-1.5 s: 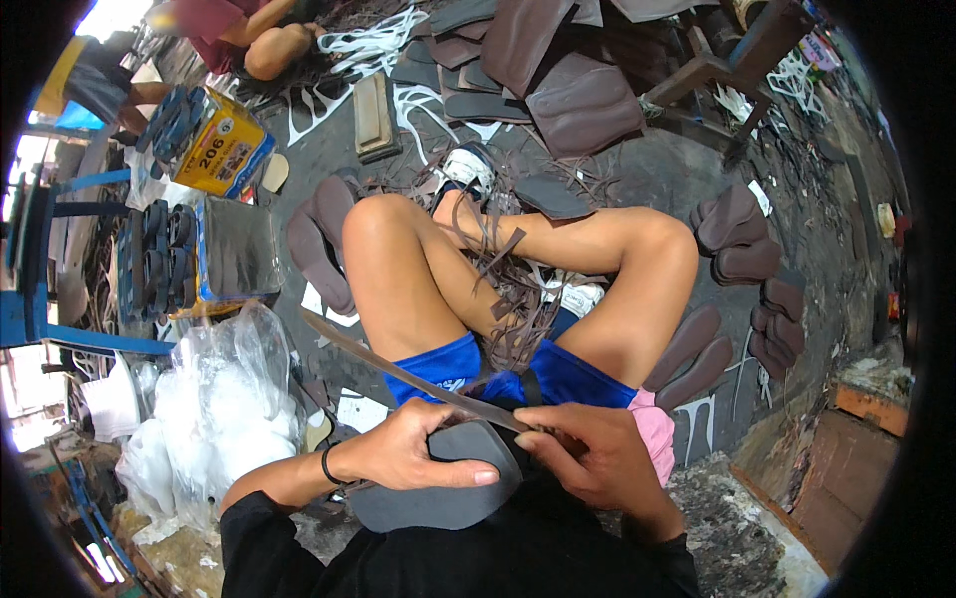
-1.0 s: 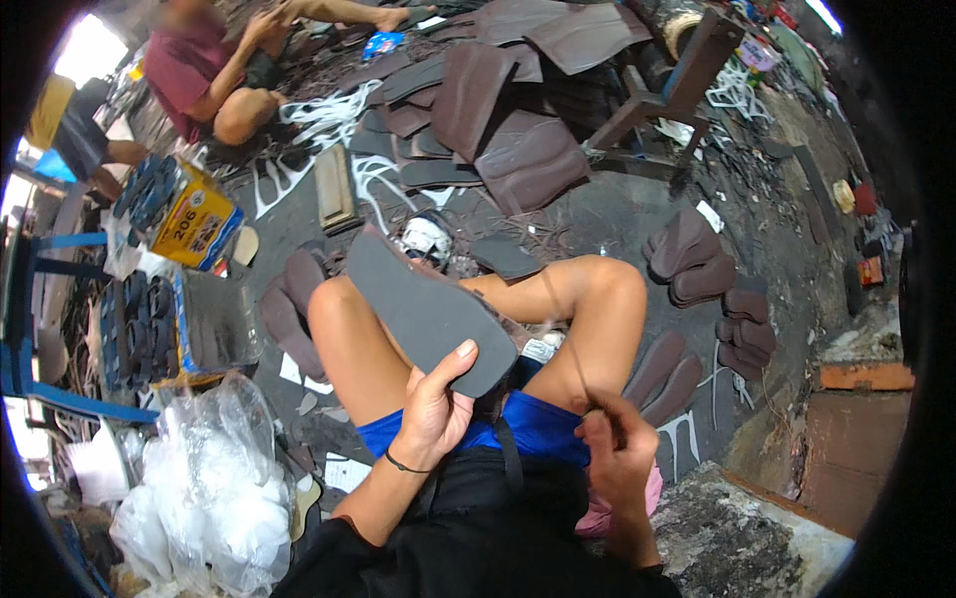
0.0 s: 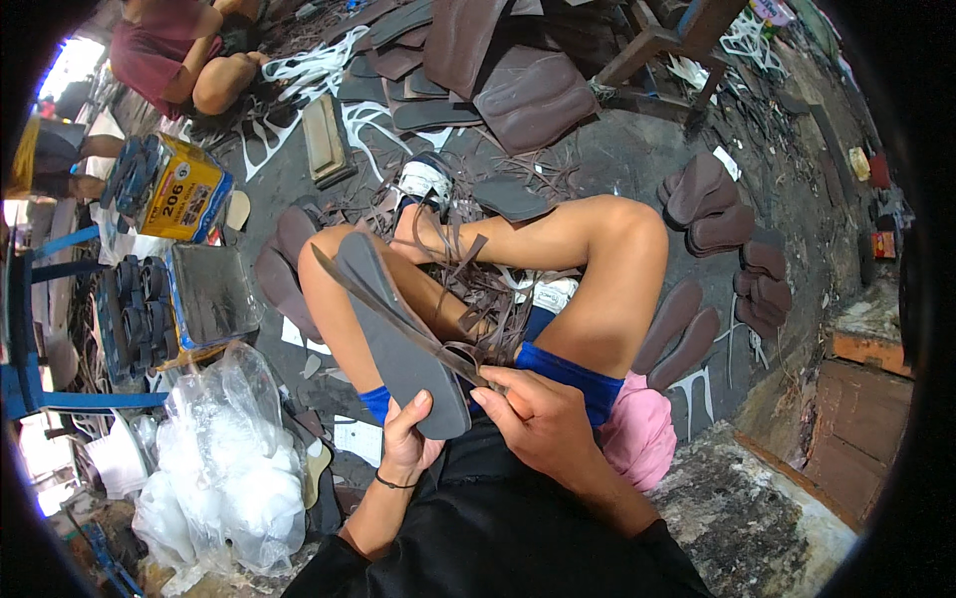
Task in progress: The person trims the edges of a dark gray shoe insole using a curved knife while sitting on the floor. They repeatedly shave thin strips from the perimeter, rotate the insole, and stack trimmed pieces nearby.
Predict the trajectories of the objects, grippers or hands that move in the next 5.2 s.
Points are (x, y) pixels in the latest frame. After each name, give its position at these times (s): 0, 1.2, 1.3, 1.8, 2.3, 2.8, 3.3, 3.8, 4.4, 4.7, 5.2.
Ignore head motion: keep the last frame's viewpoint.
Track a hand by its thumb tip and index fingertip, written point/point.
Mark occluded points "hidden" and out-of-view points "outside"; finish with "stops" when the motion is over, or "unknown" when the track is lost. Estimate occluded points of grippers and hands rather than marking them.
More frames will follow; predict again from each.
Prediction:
curved knife with orange handle: (423, 339) (400, 270) (399, 280) (446, 369) (420, 335) (620, 310) (528, 350) (462, 369) (731, 201) (650, 281) (619, 264)
gray and brown insole: (400, 336) (404, 375) (395, 380) (413, 433) (428, 440) (407, 251) (413, 284) (407, 335) (469, 377) (470, 385) (523, 232)
left hand: (411, 385)/(426, 362) (358, 324)/(362, 298) (339, 311)/(347, 290) (370, 354)/(392, 331) (427, 383)/(443, 362) (469, 276)/(472, 236) (449, 317)/(465, 281) (453, 401)/(462, 367) (452, 318)/(453, 299) (457, 319)/(452, 312) (482, 364)/(520, 349)
right hand: (488, 401)/(496, 379) (459, 370)/(464, 336) (478, 380)/(482, 346) (540, 424)/(547, 392) (532, 373)/(533, 338) (623, 379)/(635, 356) (586, 440)/(603, 415) (540, 438)/(546, 414) (640, 259)/(581, 260) (538, 385)/(513, 395) (560, 349)/(553, 341)

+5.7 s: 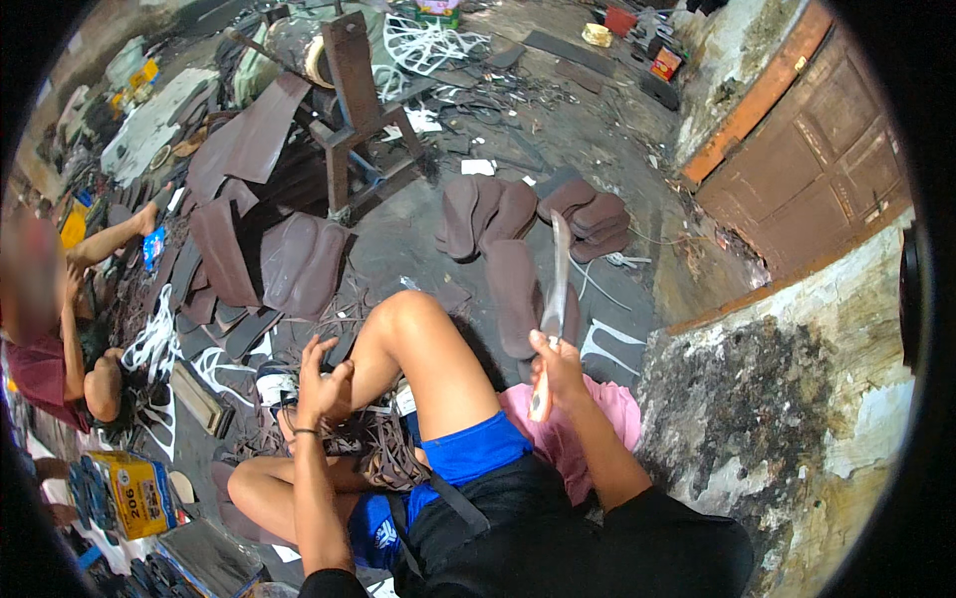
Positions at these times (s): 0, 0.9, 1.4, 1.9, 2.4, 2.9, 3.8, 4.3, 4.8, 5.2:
curved knife with orange handle: (556, 299) (610, 315) (308, 415) (390, 498) (330, 488) (298, 442) (299, 515) (380, 528) (417, 545) (395, 566)
gray and brown insole: (514, 296) (615, 321) stops
gray and brown insole: hidden (270, 380) (283, 426) (288, 487) (293, 496) (350, 520) (341, 572) (320, 593) outside (398, 597)
left hand: (346, 365)/(329, 340) (269, 460)/(269, 451) (351, 457)/(335, 431) (306, 506)/(330, 494) (312, 517)/(343, 506) (356, 523)/(338, 504) (274, 539)/(272, 520) (312, 565)/(287, 541) (391, 585)/(370, 561) (445, 586)/(428, 559)
right hand: (533, 334)/(535, 346) (581, 338)/(575, 344) (376, 487)/(366, 459) (471, 500)/(452, 481) (403, 489)/(384, 472) (348, 499)/(348, 472) (386, 513)/(368, 491) (461, 505)/(444, 487) (501, 506)/(479, 487) (473, 540)/(455, 520)

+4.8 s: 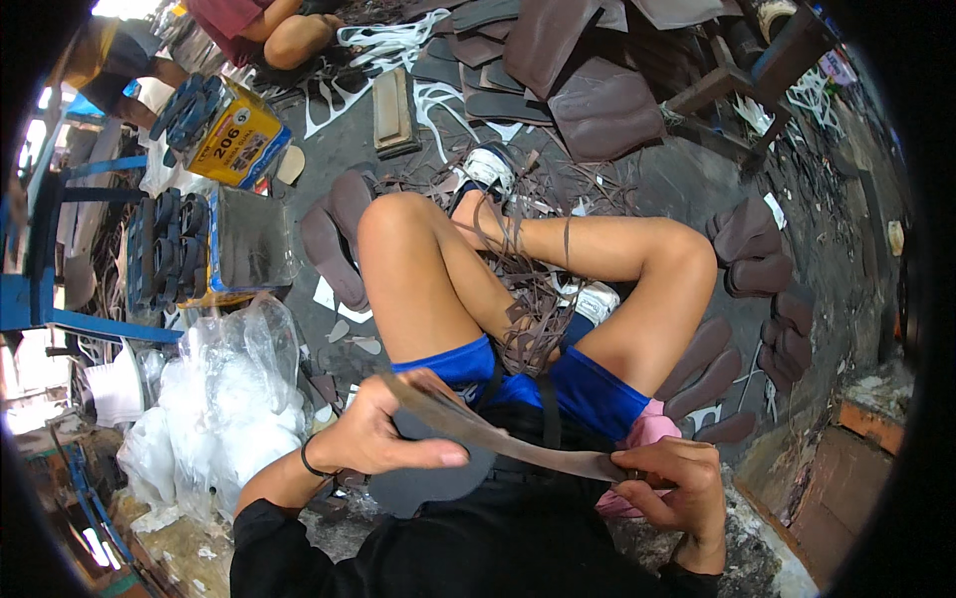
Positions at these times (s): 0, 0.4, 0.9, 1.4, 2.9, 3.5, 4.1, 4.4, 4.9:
curved knife with orange handle: (508, 444) (474, 448) (687, 268) (565, 355) (482, 384) (497, 385) (471, 355) (512, 334) (549, 314)
gray and brown insole: (430, 475) (458, 490) (431, 234) (472, 258) (440, 424) (463, 450) (486, 460) (480, 313) (470, 252)
left hand: (459, 467)/(463, 424) (502, 512)/(511, 471) (326, 232)/(325, 212) (483, 282)/(510, 264) (402, 342)/(425, 328) (472, 404)/(491, 380) (548, 401)/(550, 358) (471, 451)/(500, 419) (476, 248)/(501, 230)
right hand: (616, 489)/(622, 458) (575, 498)/(579, 466) (675, 383)/(665, 361) (609, 445)/(624, 422) (557, 442)/(571, 412) (611, 447)/(621, 406) (593, 410)/(569, 332) (585, 354)/(569, 303) (588, 406)/(608, 387)

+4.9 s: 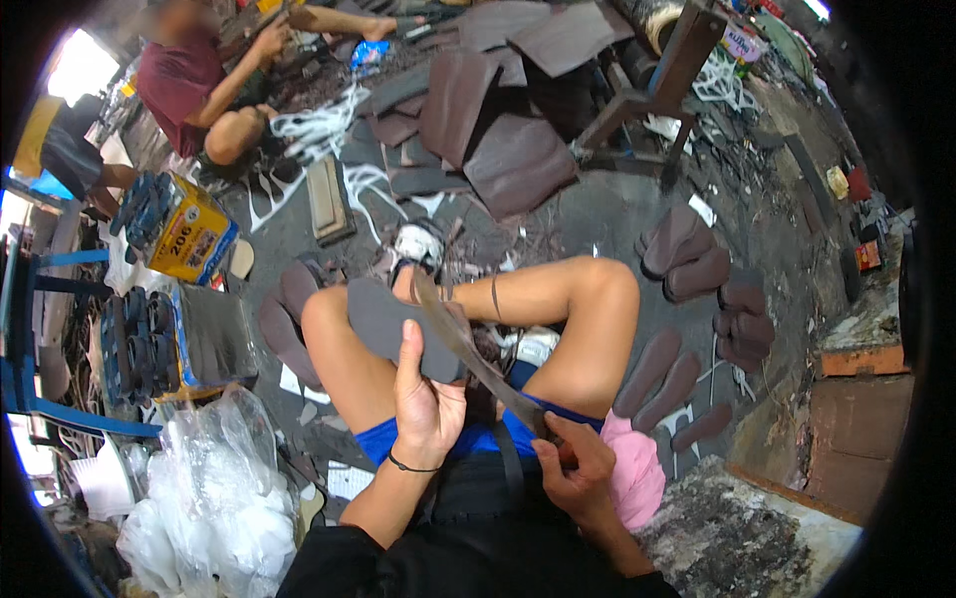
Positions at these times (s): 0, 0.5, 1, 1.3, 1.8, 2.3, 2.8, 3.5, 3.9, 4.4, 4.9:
curved knife with orange handle: (481, 368) (453, 414) (433, 420) (420, 383) (650, 267) (626, 268) (597, 322) (558, 297) (560, 328) (729, 450) (702, 350)
gray and brown insole: (399, 329) (403, 379) (398, 379) (406, 390) (437, 429) (488, 444) (427, 349) (457, 368) (469, 320) (722, 412) (702, 426)
left hand: (402, 325)/(423, 305) (422, 410)/(438, 400) (401, 414)/(422, 405) (424, 424)/(431, 409) (385, 395)/(383, 370) (472, 394)/(461, 378) (432, 423)/(438, 414) (457, 395)/(438, 353) (468, 351)/(446, 314) (408, 282)/(407, 269) (472, 249)/(465, 235)
right hand: (536, 440)/(549, 419) (515, 473)/(524, 453) (497, 474)/(504, 450) (464, 429)/(471, 406) (590, 334)/(568, 341) (538, 355)/(520, 392) (571, 383)/(541, 399) (497, 399)/(495, 395) (511, 414)/(508, 391) (717, 437)/(706, 446) (675, 360)/(669, 355)

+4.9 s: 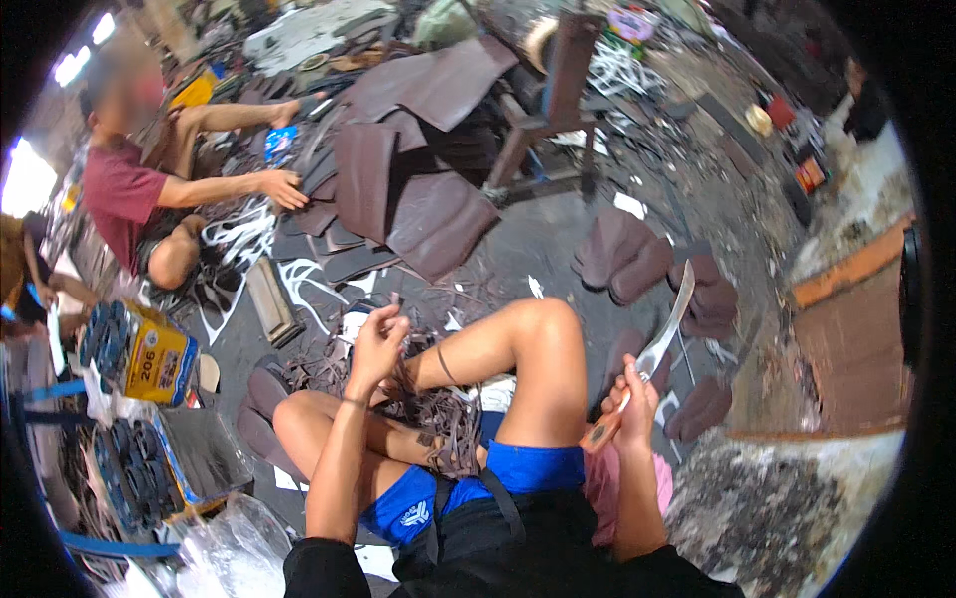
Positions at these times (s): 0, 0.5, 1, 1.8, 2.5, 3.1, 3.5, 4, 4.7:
curved knife with orange handle: (657, 344) (580, 297) (492, 309) (482, 451) hidden hidden hidden (421, 368) (447, 553)
gray and brown insole: (453, 235) (444, 225) (403, 374) (382, 419) (401, 427) (390, 419) (391, 422) (283, 437) (381, 541)
gray and brown insole: (427, 212) (408, 207) (460, 348) (425, 379) (450, 394) (438, 386) (443, 388) (425, 331) (425, 331)
left hand: (405, 323)/(397, 310) (441, 252)/(428, 244) (426, 428)/(409, 393) (394, 433)/(404, 423) (418, 461)/(418, 438) (407, 452)/(407, 432) (412, 461)/(410, 438) (301, 552)/(223, 513) (298, 496)/(320, 479)
right hand: (632, 364)/(626, 360) (569, 346)/(564, 340) (497, 400)/(483, 384) (524, 515)/(530, 492) (475, 478)/(475, 462) (418, 461)/(417, 432) (403, 439)/(402, 411) (430, 382)/(423, 359) (529, 555)/(520, 536)

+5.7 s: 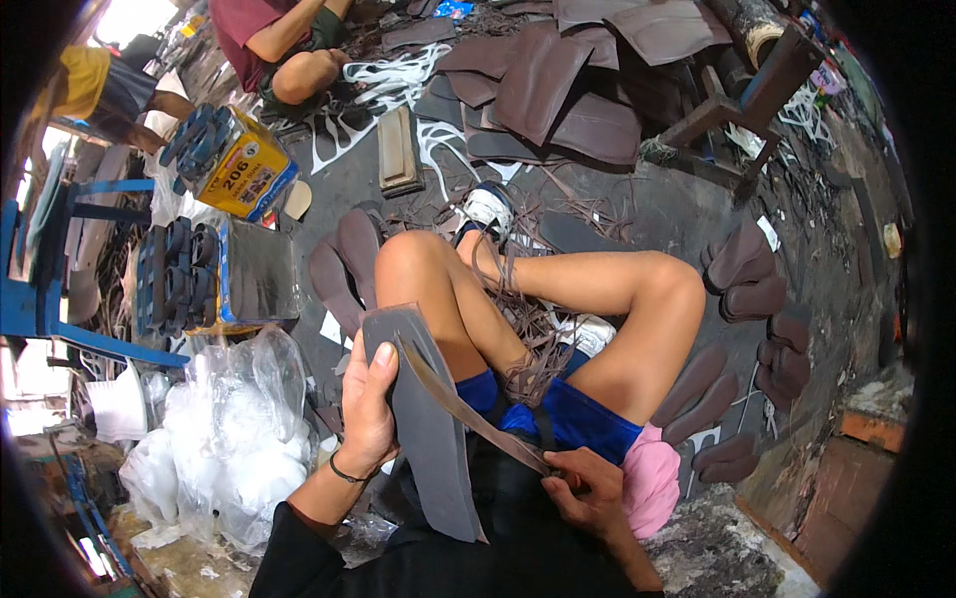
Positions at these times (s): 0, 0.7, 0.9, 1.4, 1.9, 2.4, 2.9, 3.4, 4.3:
curved knife with orange handle: (474, 420) (499, 326) (486, 423) (487, 452) (628, 308) (573, 374) (505, 374) (483, 366) (474, 254)
gray and brown insole: (427, 423) (409, 401) (410, 439) (443, 503) (432, 261) (488, 298) (468, 346) (455, 346) (472, 401)
left hand: (388, 347)/(391, 313) (403, 361)/(406, 312) (412, 396)/(413, 342) (472, 486)/(483, 447) (367, 303)/(370, 288) (501, 324)/(524, 307) (479, 401)/(486, 372) (446, 393)/(469, 388) (458, 377)/(462, 347)
right hand: (543, 480)/(551, 456) (565, 421)/(578, 395) (562, 477)/(570, 453) (576, 504)/(580, 478) (631, 413)/(625, 394) (603, 461)/(619, 441) (549, 441)/(559, 421) (538, 437)/(546, 418) (487, 353)/(496, 335)

